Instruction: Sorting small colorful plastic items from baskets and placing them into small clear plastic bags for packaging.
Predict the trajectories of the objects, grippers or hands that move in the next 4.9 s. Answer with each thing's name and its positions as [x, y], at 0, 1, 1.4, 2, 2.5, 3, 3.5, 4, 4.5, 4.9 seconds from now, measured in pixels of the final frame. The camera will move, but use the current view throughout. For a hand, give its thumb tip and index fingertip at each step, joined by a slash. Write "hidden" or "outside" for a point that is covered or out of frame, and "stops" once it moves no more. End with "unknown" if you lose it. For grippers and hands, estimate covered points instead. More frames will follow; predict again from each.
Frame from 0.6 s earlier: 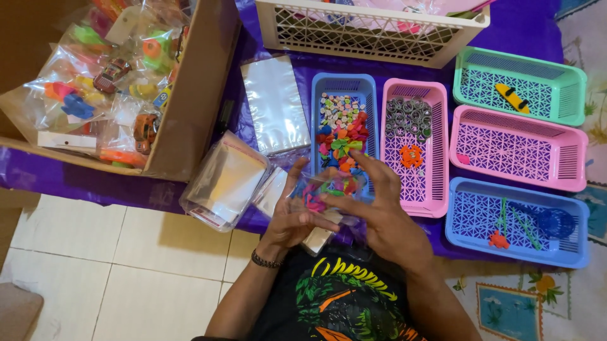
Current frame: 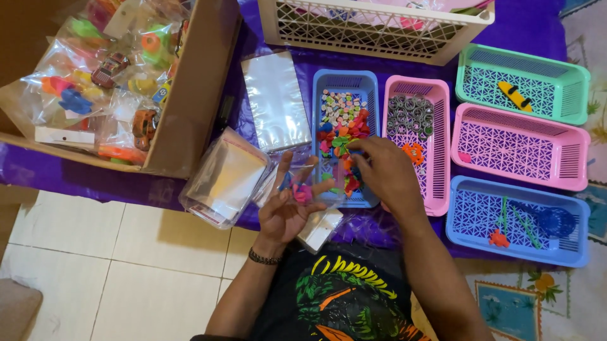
clear plastic bag with pink and blue toys: [303, 188] [290, 184] [286, 183] [291, 184] [290, 184] [288, 183] stops
small green plastic toy: hidden hidden [332, 162] [356, 177] [351, 173] hidden hidden hidden hidden hidden
left hand: [287, 194]/[290, 152] [270, 190]/[275, 148] [267, 190]/[270, 148] [272, 191]/[276, 148] [271, 192]/[275, 147] [267, 191]/[272, 148] stops
right hand: [352, 157]/[347, 148] [332, 157]/[334, 151] [333, 161]/[329, 155] [363, 180]/[361, 170] [358, 177]/[356, 168] [333, 158]/[331, 157] [343, 164]/[327, 157] [342, 160]/[333, 159] [349, 171]/[332, 163] [343, 163]/[330, 154]

